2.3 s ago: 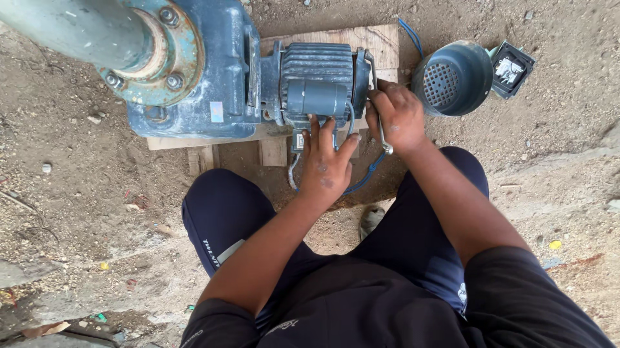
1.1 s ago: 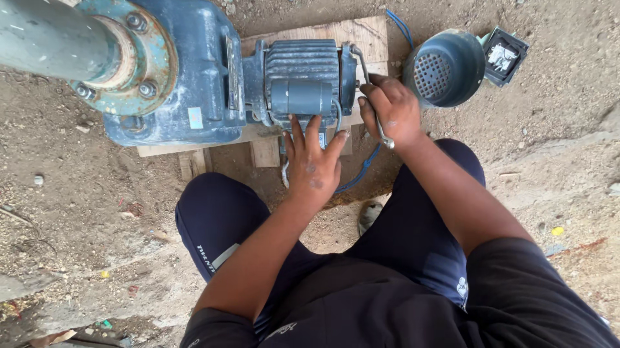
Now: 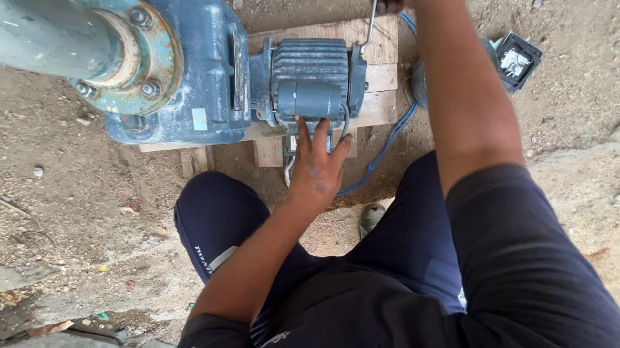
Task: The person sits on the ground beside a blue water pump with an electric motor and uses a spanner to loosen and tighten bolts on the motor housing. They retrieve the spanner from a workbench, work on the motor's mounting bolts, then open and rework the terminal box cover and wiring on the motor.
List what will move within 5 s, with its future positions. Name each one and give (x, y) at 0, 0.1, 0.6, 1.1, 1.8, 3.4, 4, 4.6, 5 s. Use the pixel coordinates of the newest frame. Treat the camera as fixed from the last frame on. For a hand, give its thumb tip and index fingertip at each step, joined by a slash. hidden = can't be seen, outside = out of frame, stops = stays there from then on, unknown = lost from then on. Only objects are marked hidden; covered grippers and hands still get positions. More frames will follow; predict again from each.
metal ring spanner: (373, 10) (372, 8) (383, 91) (377, 97) (371, 10) hidden (398, 87) (379, 97) (379, 96)
right hand: (378, 6)/(379, 9) (381, 8)/(382, 12) (380, 92)/(382, 84) (371, 104)/(374, 96) outside/(371, 7) unknown

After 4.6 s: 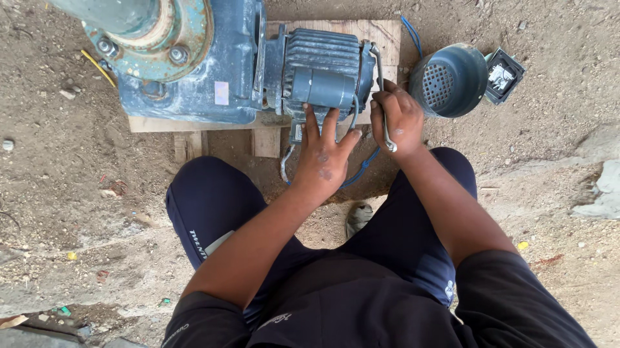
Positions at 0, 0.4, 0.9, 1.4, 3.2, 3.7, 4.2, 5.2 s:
metal ring spanner: (383, 98) (382, 97) (414, 47) (474, 39) hidden hidden (397, 118) (362, 155)
left hand: (344, 151)/(357, 133) (344, 152)/(357, 133) (342, 154)/(356, 136) (333, 158)/(342, 142) (322, 141)/(322, 142) (311, 141)/(313, 143) (314, 145)/(316, 144) (315, 154)/(317, 151)
right hand: (376, 102)/(378, 95) (373, 103)/(378, 97) (393, 54)/(393, 51) (440, 16)/(434, 20) unknown

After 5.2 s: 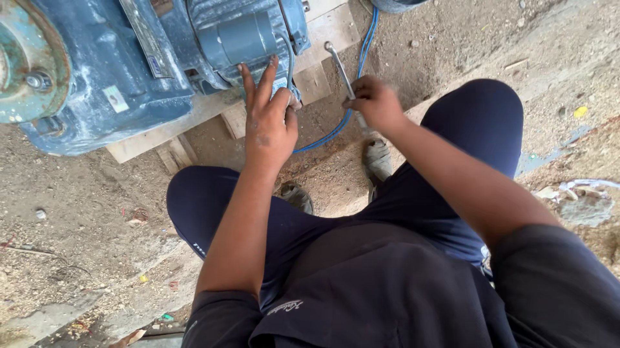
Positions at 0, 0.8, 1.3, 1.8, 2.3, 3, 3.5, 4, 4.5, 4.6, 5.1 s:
metal ring spanner: (348, 87) (321, 83) (324, 78) (326, 77) (334, 60) (353, 57) (353, 59) (328, 77) (324, 79) (328, 84) (345, 53)
left hand: (287, 108)/(286, 104) (291, 107)/(292, 103) (294, 105)/(296, 101) (295, 106)/(298, 99) (298, 103)/(301, 91) (300, 105)/(304, 98) stops
right hand: (347, 104)/(352, 90) (322, 96)/(326, 79) (325, 94)/(329, 75) (324, 95)/(329, 75) (327, 54)/(326, 60) (348, 74)/(349, 77) (345, 71)/(345, 64) (321, 84)/(324, 77) (319, 90)/(325, 83) (322, 92)/(326, 90) (338, 44)/(337, 63)

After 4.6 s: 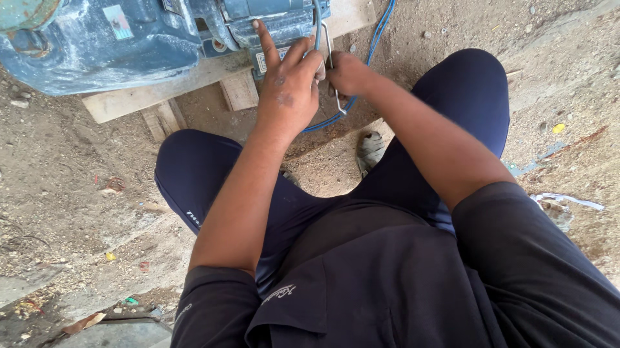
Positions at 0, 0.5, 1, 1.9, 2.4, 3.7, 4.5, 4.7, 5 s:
metal ring spanner: (332, 68) (354, 37) (332, 57) (332, 52) (361, 7) (323, 66) (328, 58) (329, 57) (330, 52)
right hand: (325, 75)/(329, 74) (349, 26)/(345, 47) (325, 62)/(333, 63) (328, 72)/(338, 65) (335, 17)/(353, 29) (321, 72)/(332, 73) (324, 63)/(330, 63) (326, 64)/(333, 63) (330, 69)/(336, 61)

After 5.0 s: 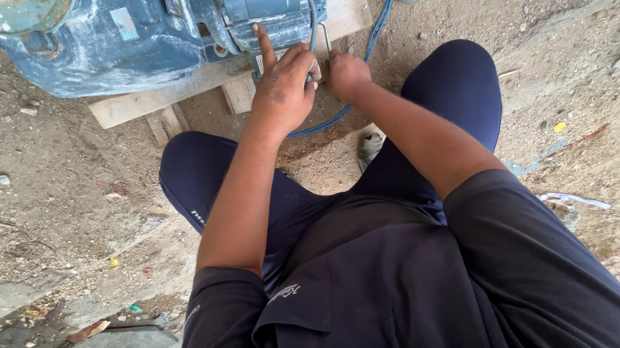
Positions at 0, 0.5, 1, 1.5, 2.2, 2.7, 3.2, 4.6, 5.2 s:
metal ring spanner: (329, 56) (335, 62) (362, 11) (337, 60) (332, 57) (358, 23) (334, 62) (335, 61) (320, 62)
right hand: (330, 73)/(335, 65) (334, 73)/(341, 66) (334, 34)/(337, 46) (335, 67)/(345, 69) (327, 73)/(338, 66) (348, 33)/(354, 41) (329, 70)/(340, 64) (331, 67)/(338, 66) (318, 72)/(326, 70)

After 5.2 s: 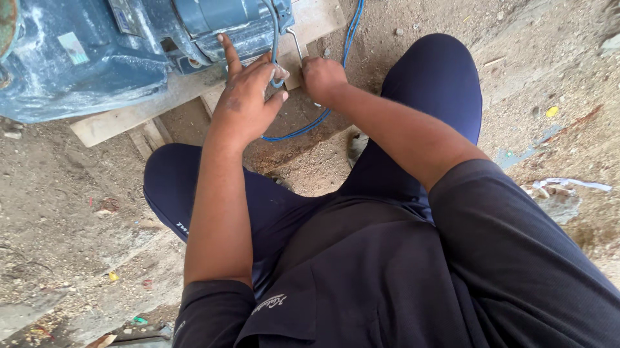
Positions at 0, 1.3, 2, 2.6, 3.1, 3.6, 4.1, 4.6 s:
metal ring spanner: (302, 65) (307, 56) (307, 25) (310, 63) (307, 54) (325, 40) (319, 60) (307, 67)
left hand: (285, 96)/(282, 79) (283, 96)/(282, 69) (285, 95)/(284, 68) (286, 96)/(287, 70) (285, 96)/(286, 70) (289, 95)/(288, 70) (288, 97)/(286, 70) (287, 95)/(281, 65)
right hand: (301, 75)/(310, 72) (310, 69)/(315, 67) (295, 29)/(309, 40) (306, 70)/(314, 71) (309, 68)/(314, 66) (301, 44)/(310, 53) (315, 64)/(326, 66) (304, 75)/(316, 73)

